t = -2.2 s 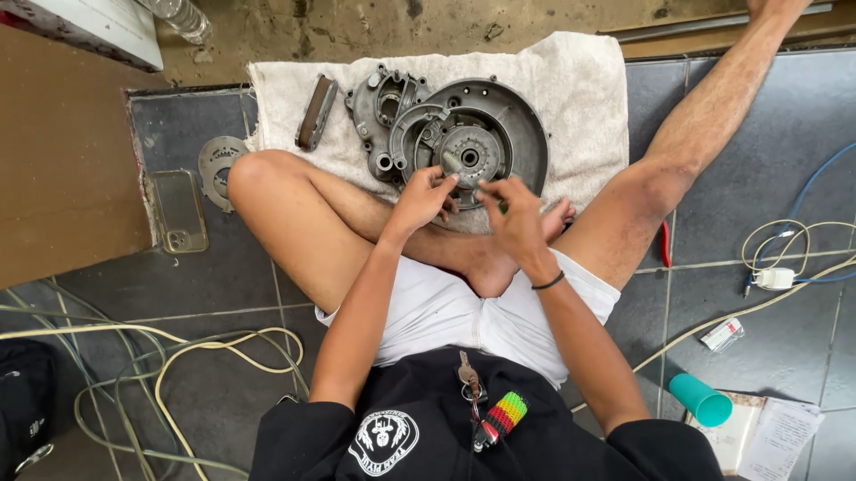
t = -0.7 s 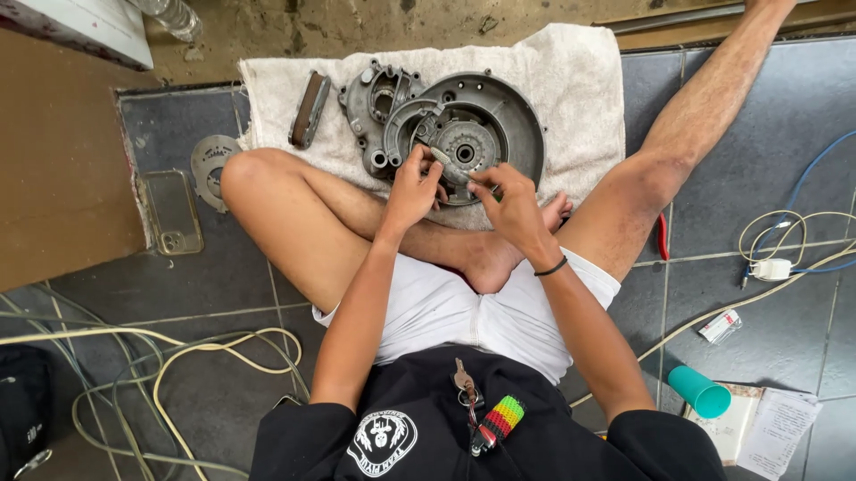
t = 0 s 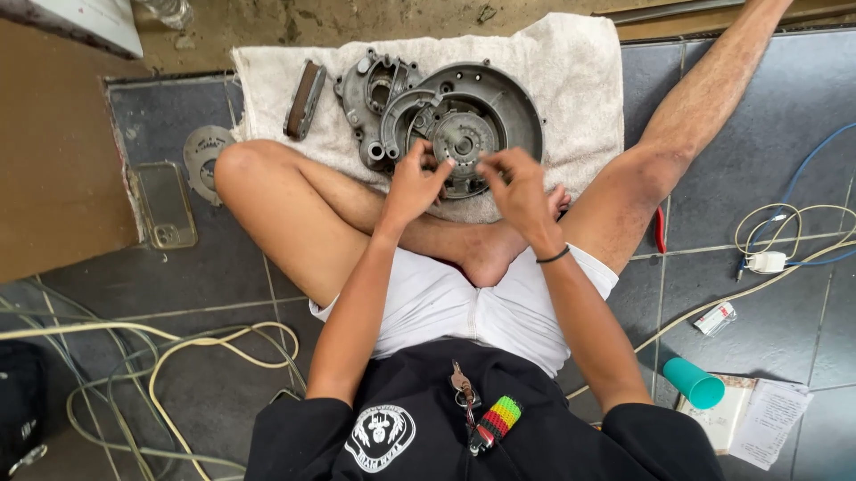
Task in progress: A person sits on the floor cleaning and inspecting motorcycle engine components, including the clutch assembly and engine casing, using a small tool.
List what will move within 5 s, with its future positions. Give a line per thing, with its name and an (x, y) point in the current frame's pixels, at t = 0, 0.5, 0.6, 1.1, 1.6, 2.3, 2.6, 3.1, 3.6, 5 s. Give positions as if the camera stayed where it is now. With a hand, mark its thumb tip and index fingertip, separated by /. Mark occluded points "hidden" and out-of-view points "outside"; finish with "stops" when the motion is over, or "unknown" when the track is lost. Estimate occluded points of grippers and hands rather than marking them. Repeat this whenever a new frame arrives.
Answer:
small green-handled brush: (477, 159) (476, 164) (476, 163) (466, 165) (457, 162) (475, 151) (484, 140) (486, 145) (477, 153) (489, 145)
left hand: (449, 161)/(442, 153) (434, 152)/(436, 146) (434, 151)/(435, 144) (442, 159)/(441, 152) (435, 152)/(427, 136) (436, 148)/(436, 135) (437, 147)/(433, 133) (439, 149)/(436, 134) (438, 146)/(434, 130) (445, 154)/(430, 125)
right hand: (483, 166)/(480, 162) (477, 174)/(480, 170) (478, 173)/(478, 167) (469, 177)/(473, 171) (462, 177)/(464, 169) (481, 157)/(482, 152) (485, 153)/(488, 147) (489, 155)/(492, 152) (474, 161)/(479, 155) (491, 149)/(491, 145)

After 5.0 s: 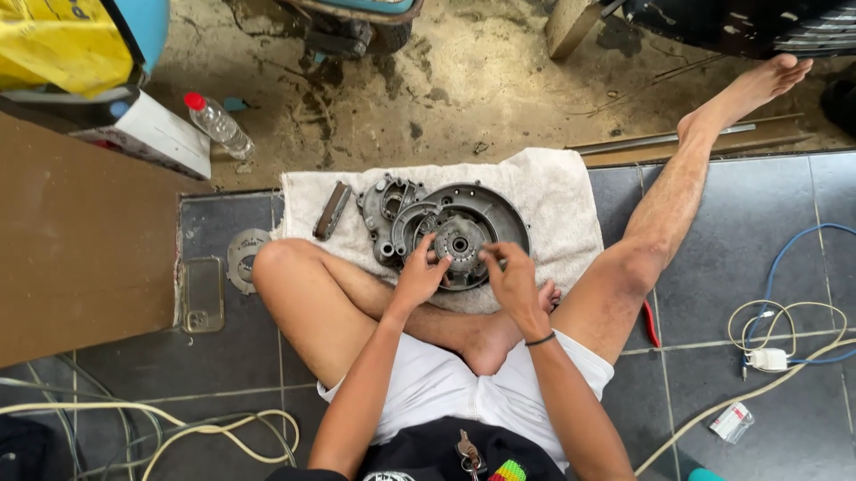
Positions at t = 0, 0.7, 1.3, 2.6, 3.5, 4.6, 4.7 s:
small green-handled brush: (480, 249) (459, 262) (459, 260) (471, 252) (459, 261) stops
right hand: (482, 252)/(482, 249) (462, 274)/(464, 268) (465, 272)/(466, 266) (473, 261)/(475, 259) (463, 273)/(467, 269) stops

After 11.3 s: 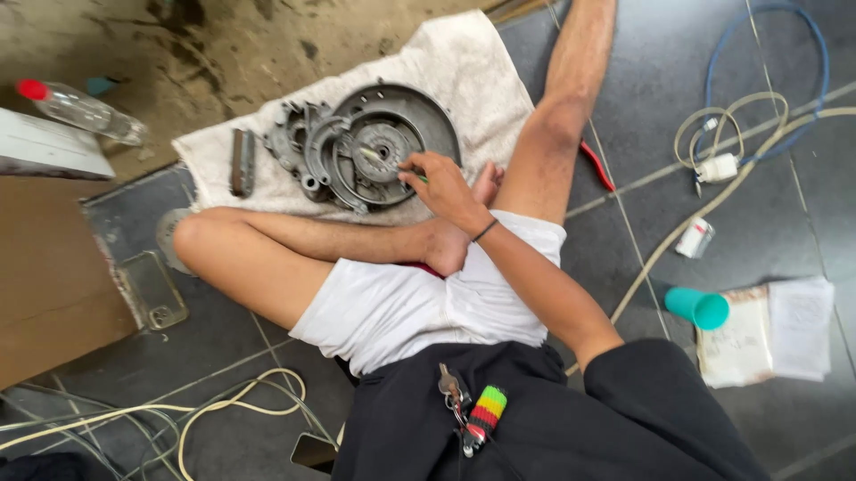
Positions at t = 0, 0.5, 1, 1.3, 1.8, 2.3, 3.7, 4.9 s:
right hand: (401, 173)/(404, 170) (398, 172)/(400, 168) (393, 182)/(397, 177) (392, 171)/(393, 167) (389, 172)/(390, 169) (394, 167)/(397, 164) (388, 171)/(385, 168) (392, 176)/(392, 171)

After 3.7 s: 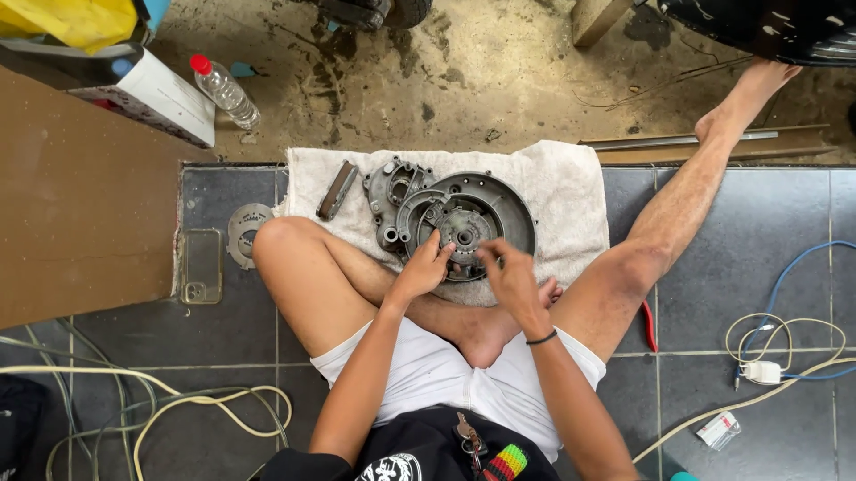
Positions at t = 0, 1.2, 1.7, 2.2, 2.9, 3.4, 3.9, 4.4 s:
small green-handled brush: (477, 246) (476, 248) (472, 249) (470, 252) (486, 243) (477, 243) (460, 243) (453, 245)
left hand: (453, 245)/(440, 235) (450, 242)/(438, 232) (449, 242)/(437, 229) (447, 243)/(436, 230) (447, 242)/(436, 229) (442, 238)/(436, 229) (441, 241)/(446, 213) (450, 250)/(443, 216)
right hand: (477, 251)/(475, 247) (478, 256)/(478, 251) (477, 259)/(476, 255) (474, 255)/(473, 252) (489, 248)/(486, 242) (479, 257)/(478, 242) (475, 268)/(460, 242) (467, 262)/(454, 242)

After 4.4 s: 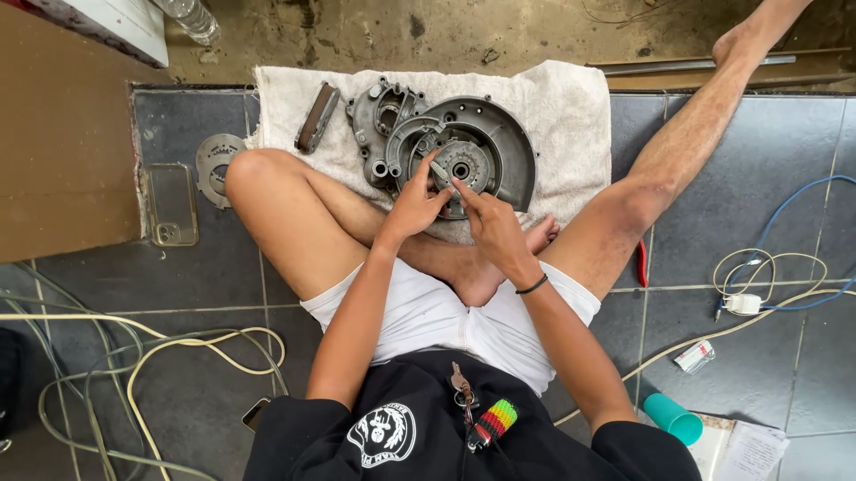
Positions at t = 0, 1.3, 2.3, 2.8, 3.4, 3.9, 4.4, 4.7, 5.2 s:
small green-handled brush: (452, 184) (453, 185) (477, 168) (470, 176) (471, 170) stops
clear plastic bottle with red cap: (187, 15) (187, 15) (187, 15) (187, 15) outside outside outside outside outside
left hand: (449, 190)/(440, 150) (443, 185)/(436, 161) (443, 186)/(437, 165) (278, 39)/(268, 22) outside outside outside outside outside
right hand: (467, 203)/(454, 180) (464, 205)/(450, 180) (483, 190)/(475, 163) (483, 203)/(472, 174) (482, 193)/(471, 161) stops

